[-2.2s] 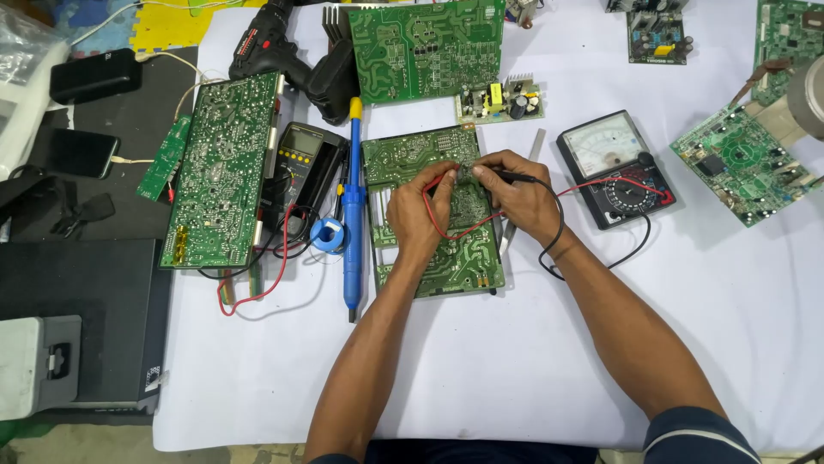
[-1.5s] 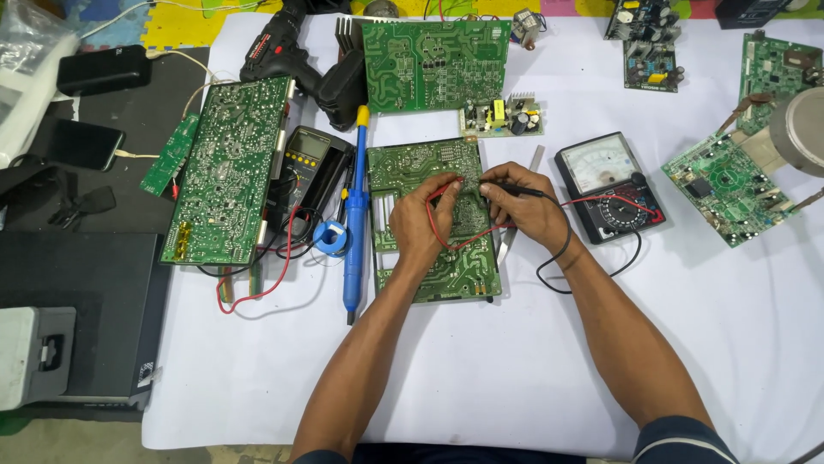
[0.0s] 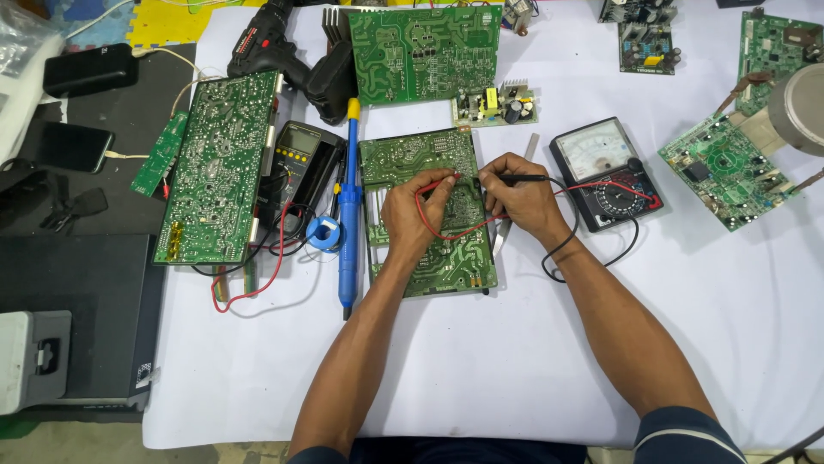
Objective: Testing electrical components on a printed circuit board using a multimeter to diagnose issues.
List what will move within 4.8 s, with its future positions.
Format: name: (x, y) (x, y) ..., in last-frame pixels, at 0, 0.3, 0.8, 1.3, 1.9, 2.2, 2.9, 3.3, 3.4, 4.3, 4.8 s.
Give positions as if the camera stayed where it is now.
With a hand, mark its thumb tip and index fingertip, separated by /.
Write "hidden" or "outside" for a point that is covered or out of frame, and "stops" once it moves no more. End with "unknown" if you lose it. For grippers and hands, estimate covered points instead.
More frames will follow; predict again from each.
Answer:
right hand: (480, 179)/(479, 180) (482, 171)/(481, 174) (476, 173)/(476, 173) (476, 177)/(476, 173) (479, 174)/(474, 165) (481, 172)/(475, 166) (482, 169)/(476, 163) (481, 171)/(476, 166) stops

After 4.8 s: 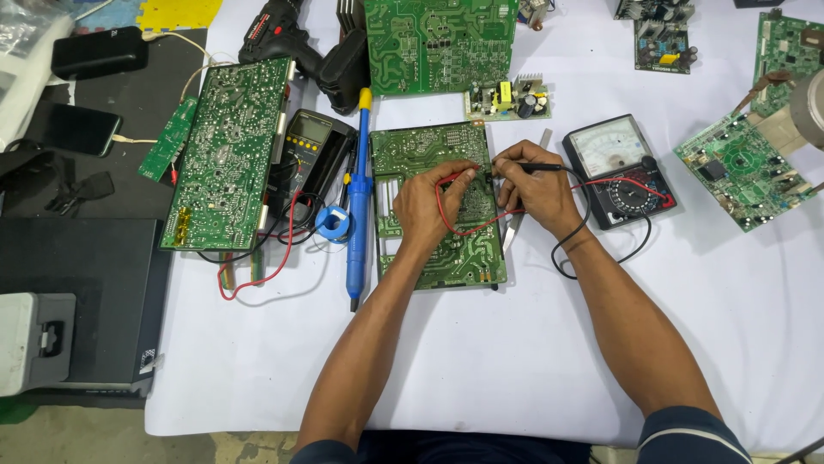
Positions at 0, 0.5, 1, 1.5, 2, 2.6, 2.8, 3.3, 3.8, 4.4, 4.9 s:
red multimeter probe: (455, 175) (456, 174) (455, 176) (456, 176) (454, 178) (455, 175) (455, 175) (454, 175) (457, 175) (449, 167) (418, 162)
black multimeter probe: (530, 166) (529, 165) (531, 166) (531, 168) (529, 170) (527, 168) (528, 168) (528, 166) (527, 164) (527, 167) (498, 183)
left hand: (470, 175)/(472, 165) (471, 173)/(472, 165) (471, 174)/(473, 165) (468, 175)/(472, 166) (468, 176)/(472, 168) (470, 173)/(470, 166) (470, 174)/(471, 167) (471, 169)/(471, 160) (470, 174)/(472, 164) (463, 169)/(467, 156) (432, 157)/(434, 145)
right hand: (495, 163)/(491, 164) (495, 160)/(489, 161) (498, 162)/(492, 163) (497, 169)/(493, 167) (496, 172)/(491, 169) (495, 168)/(493, 167) (496, 167)/(494, 167) (496, 166)/(493, 167) (496, 160)/(490, 160) (493, 165)/(490, 167) (469, 177)/(472, 163)

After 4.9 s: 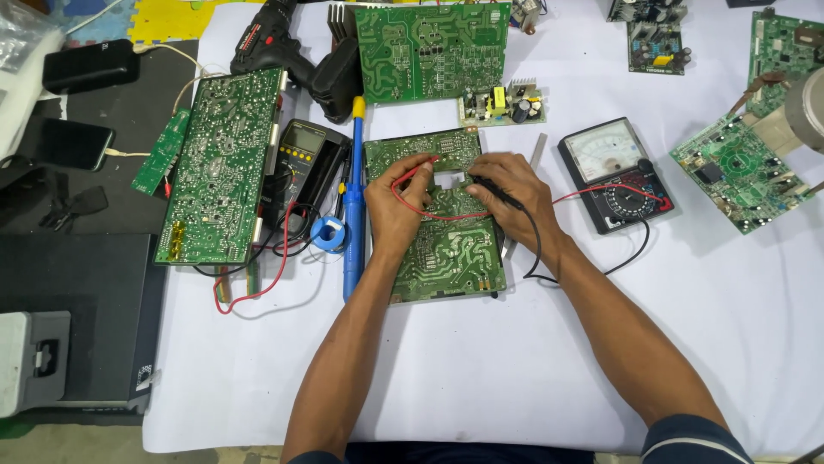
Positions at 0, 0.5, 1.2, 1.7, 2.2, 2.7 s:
red multimeter probe: (415, 171) (427, 179) (447, 189) stops
black multimeter probe: (496, 191) (524, 176) (522, 179) (523, 178) (525, 177) (533, 179)
green circuit board with rectangular cutouts: (435, 215) (446, 229) stops
left hand: (429, 167)/(430, 154) (443, 178)/(446, 164) (461, 188)/(468, 175) stops
right hand: (466, 185)/(469, 172) (490, 164)/(489, 162) (489, 176)/(490, 173) stops

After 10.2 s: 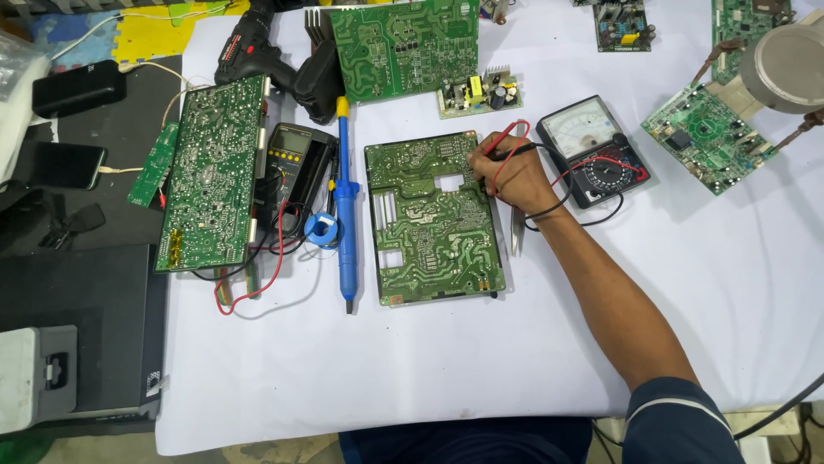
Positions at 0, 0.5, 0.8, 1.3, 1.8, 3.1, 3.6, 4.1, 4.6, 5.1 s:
red multimeter probe: (497, 140) (515, 146) (507, 151) (470, 201) (491, 186) (468, 164) (446, 160) stops
black multimeter probe: (512, 152) (524, 157) (515, 164) (488, 217) (504, 208) (521, 163) (522, 164) (531, 158) stops
right hand: (472, 161)/(473, 161) (482, 159)/(482, 156) (472, 163)/(476, 158) (458, 185)/(464, 185) (486, 175)/(493, 181) (491, 150)/(484, 141) (485, 161)/(489, 159) (490, 153)/(491, 159) stops

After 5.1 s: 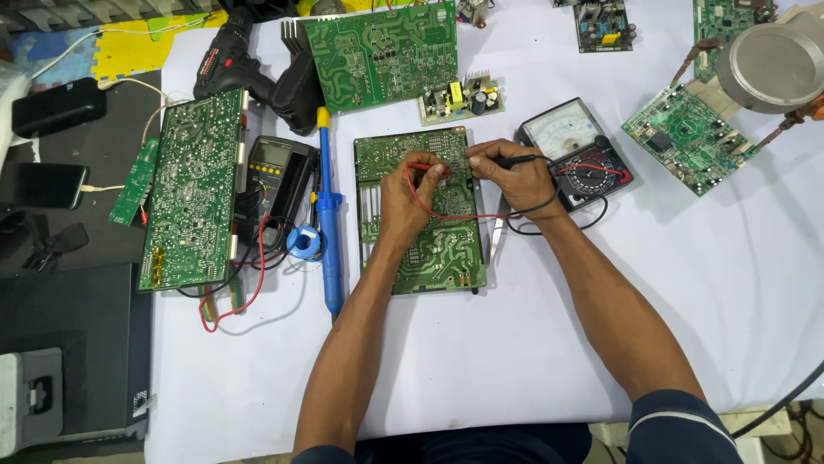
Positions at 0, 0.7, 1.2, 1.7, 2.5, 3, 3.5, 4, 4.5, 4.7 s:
red multimeter probe: (429, 168) (426, 177) (415, 178) (411, 195) (413, 199) (415, 201) stops
black multimeter probe: (512, 160) (502, 170) (505, 172) (487, 177) (496, 179) stops
left hand: (440, 164)/(441, 165) (446, 173)/(447, 168) (440, 180)/(436, 170) (433, 191)/(431, 185) (435, 196)/(434, 191) (436, 198)/(437, 193) (437, 203)/(437, 196) (437, 201)/(439, 195) (440, 205)/(438, 197) (440, 209)/(438, 201)
right hand: (469, 158)/(472, 163) (467, 171)/(468, 168) (468, 177)/(468, 175) (456, 172)/(459, 166) (458, 190)/(458, 190) (461, 191)/(464, 193) (461, 196)/(465, 197) (459, 191)/(461, 192) (461, 199)/(465, 200) (463, 201)/(466, 202)

